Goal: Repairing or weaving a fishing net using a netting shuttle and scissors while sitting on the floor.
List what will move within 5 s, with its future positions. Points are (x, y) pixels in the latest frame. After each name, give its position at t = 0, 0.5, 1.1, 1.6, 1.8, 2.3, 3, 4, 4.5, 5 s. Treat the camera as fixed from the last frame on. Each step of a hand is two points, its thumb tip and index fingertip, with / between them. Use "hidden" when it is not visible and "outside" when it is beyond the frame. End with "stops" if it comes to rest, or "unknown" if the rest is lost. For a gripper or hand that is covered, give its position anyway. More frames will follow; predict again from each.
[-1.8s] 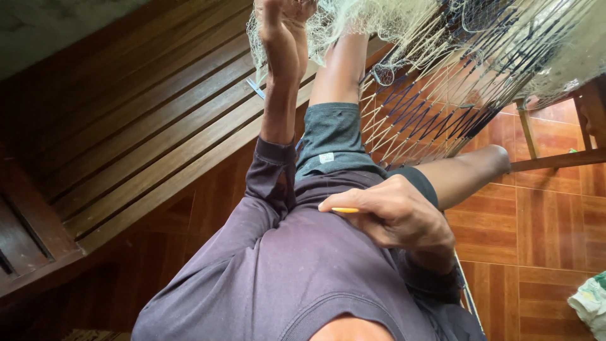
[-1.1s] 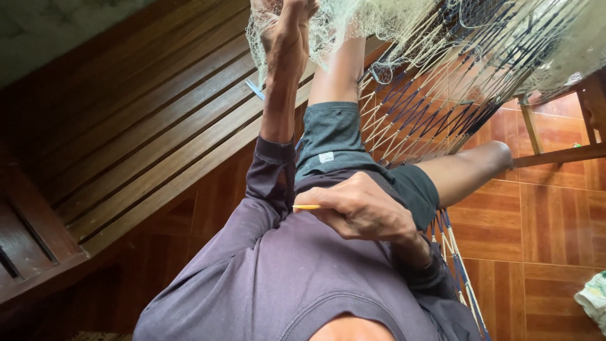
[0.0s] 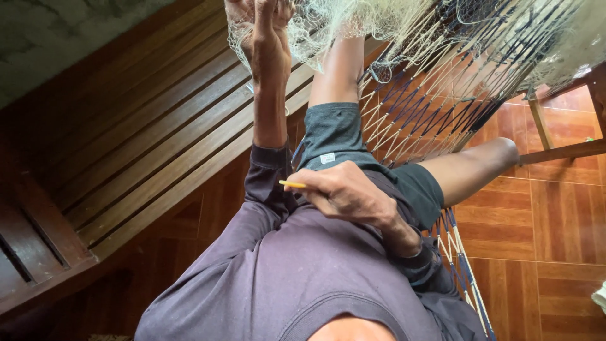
orange netting shuttle: (298, 186) (310, 156) (298, 158) (363, 100) (356, 121) (347, 133) (334, 106) (341, 120) stops
yellow-handled scissors: (259, 98) (259, 98) (259, 98) (259, 98) (259, 98) (259, 98) (259, 98) (259, 98) (269, 109) (270, 130)
pale green fishing net: (333, 23) (329, 23) (325, 27) (322, 36) (322, 38) (325, 40) (312, 43) (320, 22) (312, 24) (302, 25)
left hand: outside (280, 11)/(288, 17) (281, 8)/outside (295, 35)/outside (293, 18)/(294, 45) (306, 38)/(316, 32) (292, 26)/(283, 49) (232, 15)/(238, 10) (237, 16)/outside (246, 12)/outside
right hand: (303, 189)/(289, 183) (304, 165)/(300, 156) (302, 164)/(295, 158) (362, 109)/(350, 104) (354, 119)/(348, 117) (347, 134)/(343, 129) (342, 105)/(343, 105) (265, 122)/(262, 108) (274, 120)/(275, 110) (279, 137)/(281, 127)

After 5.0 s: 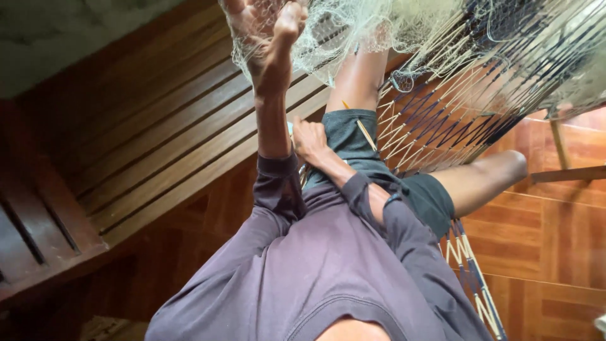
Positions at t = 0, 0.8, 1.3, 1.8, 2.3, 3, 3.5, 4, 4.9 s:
yellow-handled scissors: (292, 130) (386, 164) (403, 43) (395, 41) (393, 34) (391, 32) (390, 33) (391, 34) (388, 37)
pale green fishing net: (343, 28) (334, 36) (341, 31) (342, 35) (342, 40) (341, 41) stops
left hand: (287, 12)/outside (305, 23)/(312, 25) (327, 13)/outside (326, 14)/outside (312, 20)/(333, 28) (312, 15)/(335, 26) (304, 12)/(326, 26) (305, 13)/(332, 27) (311, 16)/(324, 29)
right hand: (296, 136)/(299, 126) (407, 197)/(411, 156) (416, 70)/(448, 39) (407, 65)/(431, 32) (408, 57)/(432, 25) (405, 54)/(424, 23) (402, 56)/(418, 26) (403, 59)/(416, 27) (398, 61)/(413, 32)

